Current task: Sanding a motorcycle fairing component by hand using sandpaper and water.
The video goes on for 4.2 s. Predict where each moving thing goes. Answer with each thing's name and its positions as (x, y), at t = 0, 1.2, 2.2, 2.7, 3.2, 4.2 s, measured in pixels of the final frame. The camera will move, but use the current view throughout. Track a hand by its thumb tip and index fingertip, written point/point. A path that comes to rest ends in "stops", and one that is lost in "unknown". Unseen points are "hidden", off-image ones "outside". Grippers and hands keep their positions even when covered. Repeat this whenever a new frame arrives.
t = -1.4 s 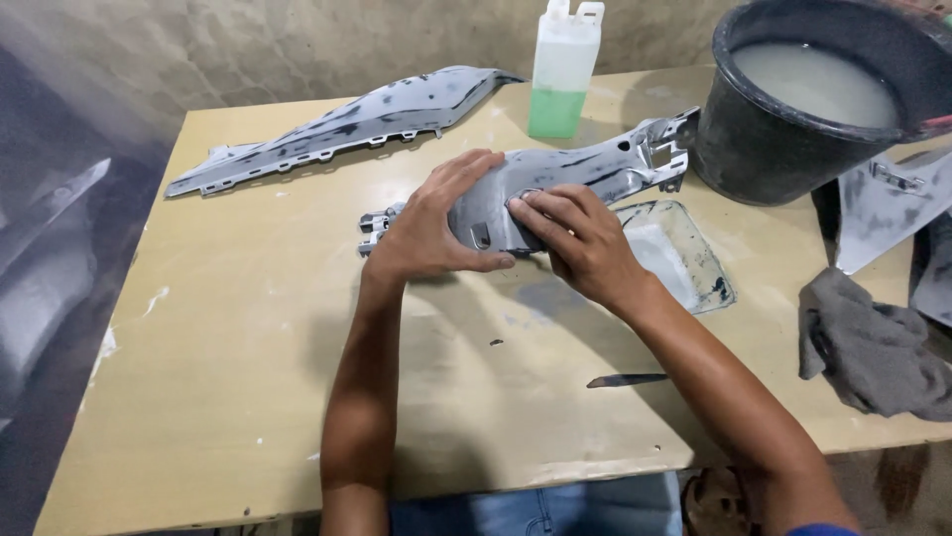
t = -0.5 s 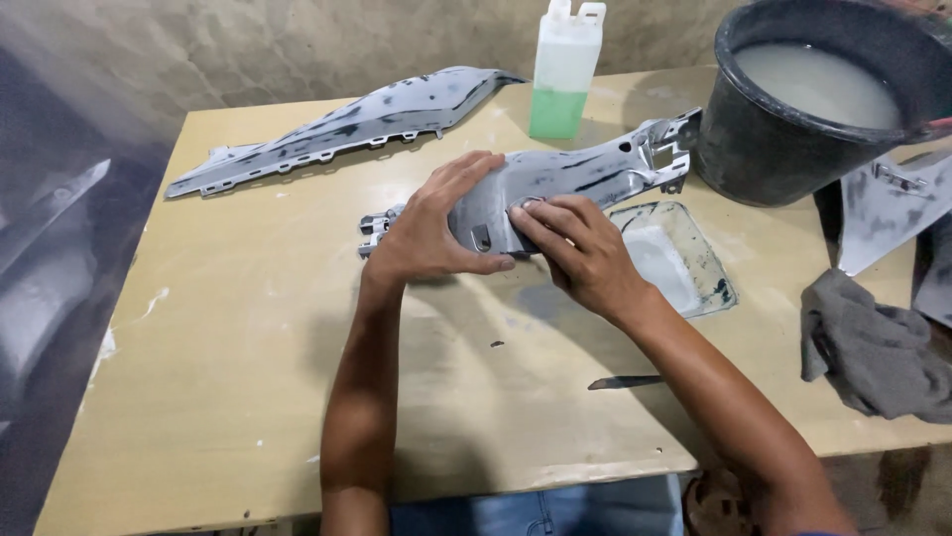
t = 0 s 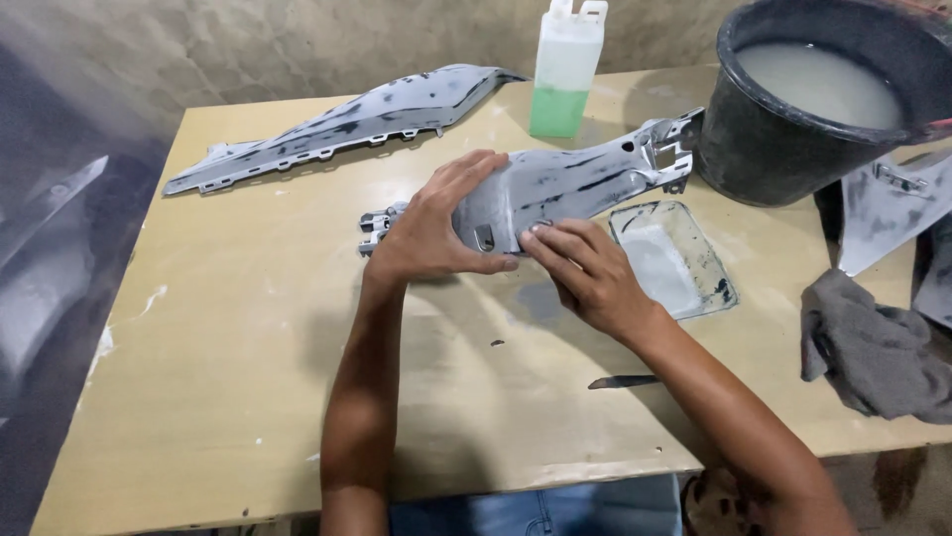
grey V-shaped motorcycle fairing with crossbar: (521, 188) (519, 187) (523, 183) (521, 185) (522, 190) (521, 210)
small dark piece of sandpaper: (540, 231) (540, 220) (527, 225) (525, 230) (531, 243) (540, 254)
left hand: (513, 272)/(505, 159) (517, 274)/(509, 157) (513, 274)/(508, 159) (513, 276)/(505, 156) (515, 280)/(507, 160) (515, 296)/(503, 182)
right hand: (538, 250)/(521, 238) (549, 223)/(525, 207) (541, 227)/(517, 216) (533, 234)/(512, 220) (538, 260)/(518, 248) (549, 269)/(528, 259)

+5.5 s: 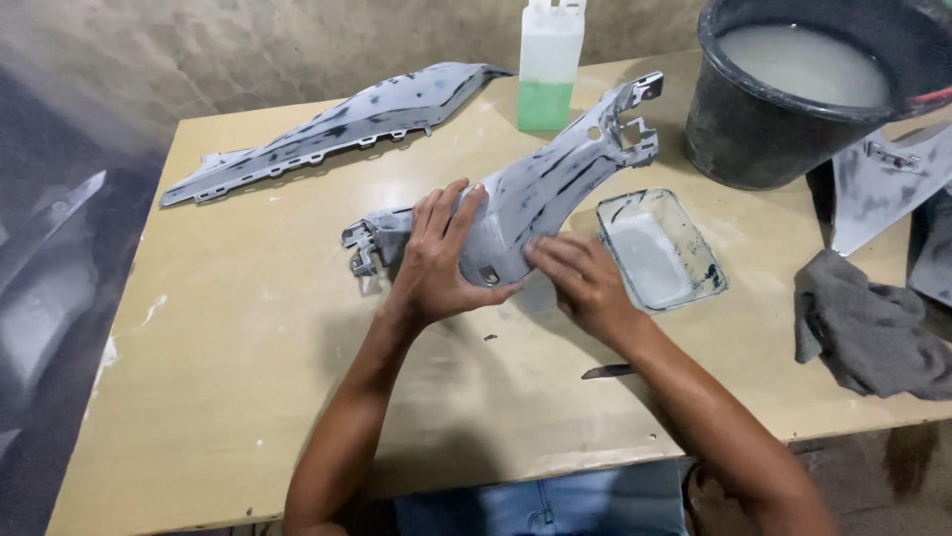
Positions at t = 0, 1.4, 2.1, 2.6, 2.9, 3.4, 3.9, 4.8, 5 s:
small dark piece of sandpaper: (535, 250) (523, 270) (548, 248) (547, 237) (537, 247) (550, 230) (530, 256) (524, 254) (528, 243)
right hand: (546, 261)/(526, 249) (538, 287)/(519, 274) (557, 258)/(538, 249) (555, 246)/(539, 233) (546, 261)/(526, 251) (555, 247)/(544, 222) (538, 273)/(515, 259) (540, 266)/(513, 254) (544, 256)/(517, 240)

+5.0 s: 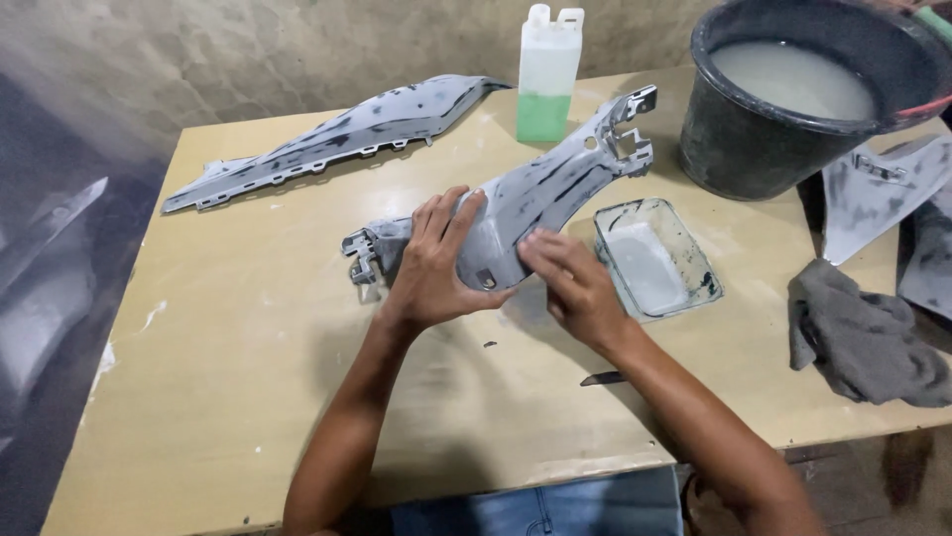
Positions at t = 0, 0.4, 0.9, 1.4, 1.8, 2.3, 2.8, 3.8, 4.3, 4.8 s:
small dark piece of sandpaper: (528, 249) (509, 262) (539, 224) (525, 253) (612, 219) (626, 230) (511, 263) (557, 200) (549, 212) (544, 216)
left hand: (511, 293)/(484, 193) (510, 295)/(487, 196) (516, 294)/(489, 201) (509, 292)/(491, 211) (514, 288)/(500, 221) (502, 291)/(497, 223) (507, 305)/(499, 228) (508, 303)/(493, 220) (510, 300)/(490, 220) (507, 298)/(485, 217)
right hand: (544, 262)/(517, 246) (531, 275)/(500, 261) (550, 224)/(528, 204) (547, 260)/(513, 245) (624, 219)/(609, 197) (636, 235)/(621, 230) (535, 263)/(499, 259) (580, 209)/(546, 177) (562, 213)/(539, 195) (556, 218)/(536, 201)

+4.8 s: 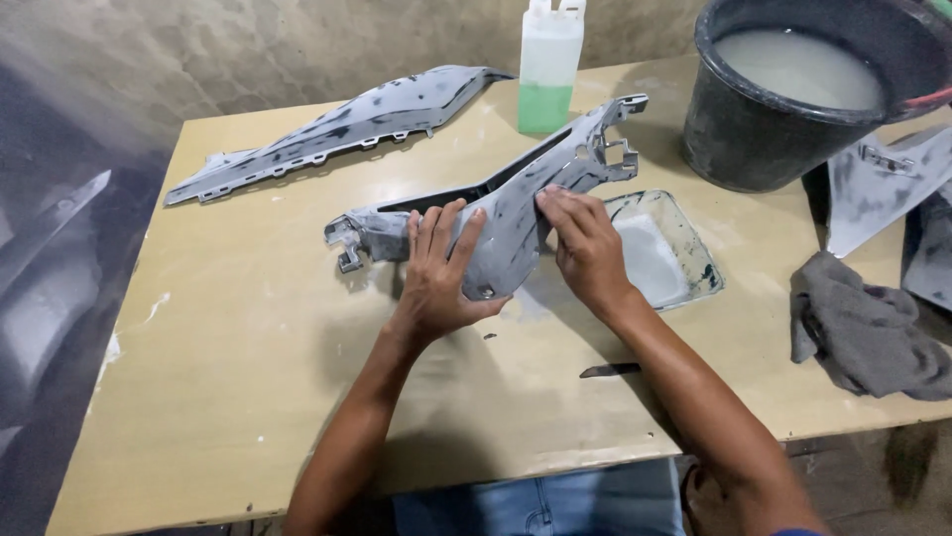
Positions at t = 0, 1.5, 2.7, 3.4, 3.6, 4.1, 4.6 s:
small dark piece of sandpaper: (544, 210) (578, 171) (527, 248) (569, 191) (530, 237) (521, 232) (542, 198)
right hand: (556, 212)/(536, 196) (589, 192)/(569, 166) (532, 277)/(513, 252) (573, 246)/(563, 182) (545, 286)/(526, 228) (540, 279)/(514, 226) (558, 238)/(536, 181)

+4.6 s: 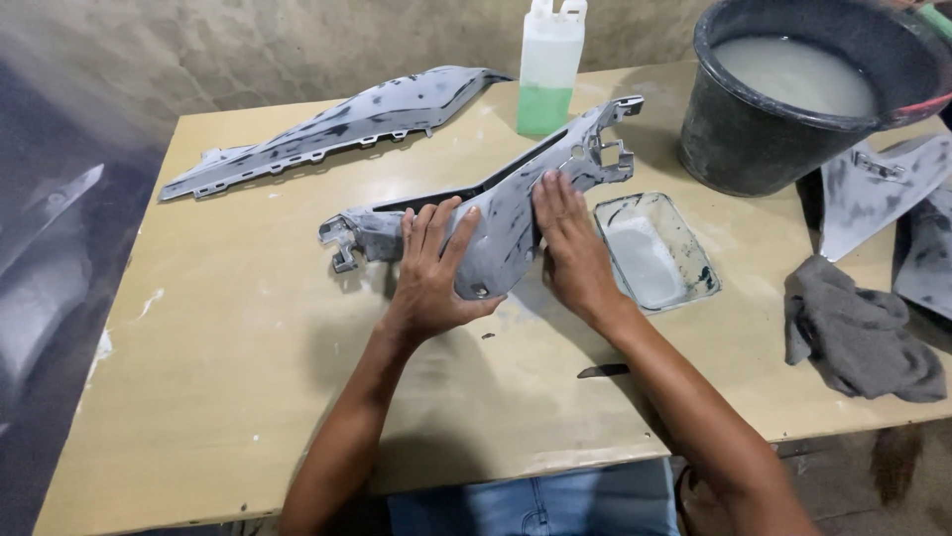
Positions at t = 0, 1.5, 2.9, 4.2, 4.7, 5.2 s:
grey V-shaped motorcycle fairing with crossbar: (491, 213) (494, 233) (488, 242) (482, 248) stops
left hand: (502, 293)/(479, 209) (489, 302)/(490, 225) (506, 292)/(496, 215) (458, 234)/(441, 191) (444, 224)/(446, 186) (466, 250)/(455, 197)
right hand: (557, 242)/(536, 185) (520, 284)/(514, 225) (521, 305)/(513, 250) (519, 267)/(513, 213) (512, 252)/(508, 198) (502, 272)/(499, 208)

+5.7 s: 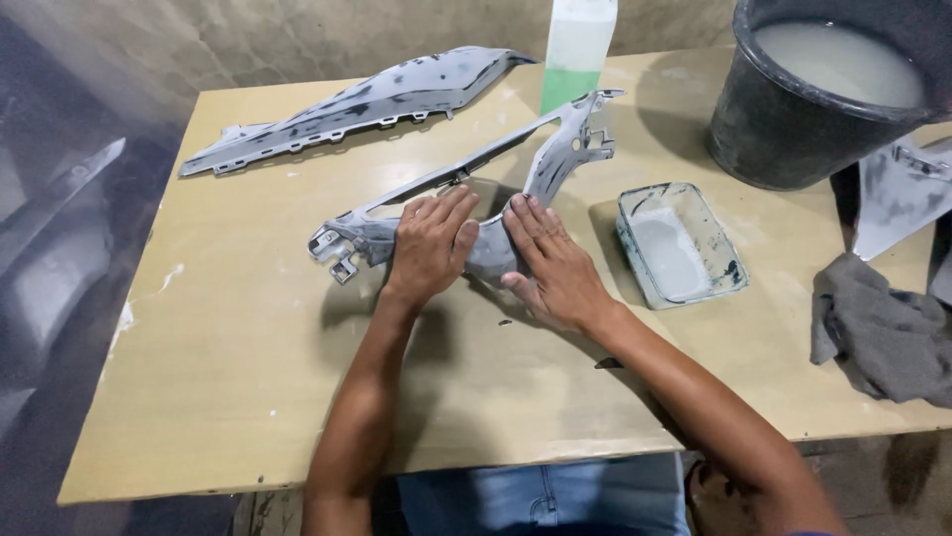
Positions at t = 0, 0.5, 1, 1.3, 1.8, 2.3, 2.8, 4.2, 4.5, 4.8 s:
left hand: (474, 223)/(479, 194) (491, 222)/(490, 197) (492, 261)/(494, 196) (494, 280)/(492, 196) (499, 277)/(496, 210) (509, 276)/(507, 212) (520, 275)/(505, 209) (513, 278)/(508, 207) stops
right hand: (500, 278)/(504, 212) (506, 290)/(514, 226) (509, 298)/(510, 234) (515, 269)/(516, 211) (506, 306)/(503, 244) (515, 306)/(513, 247) (514, 283)/(520, 227) (521, 306)/(528, 246) (518, 245)/(525, 194) (518, 301)/(529, 243)

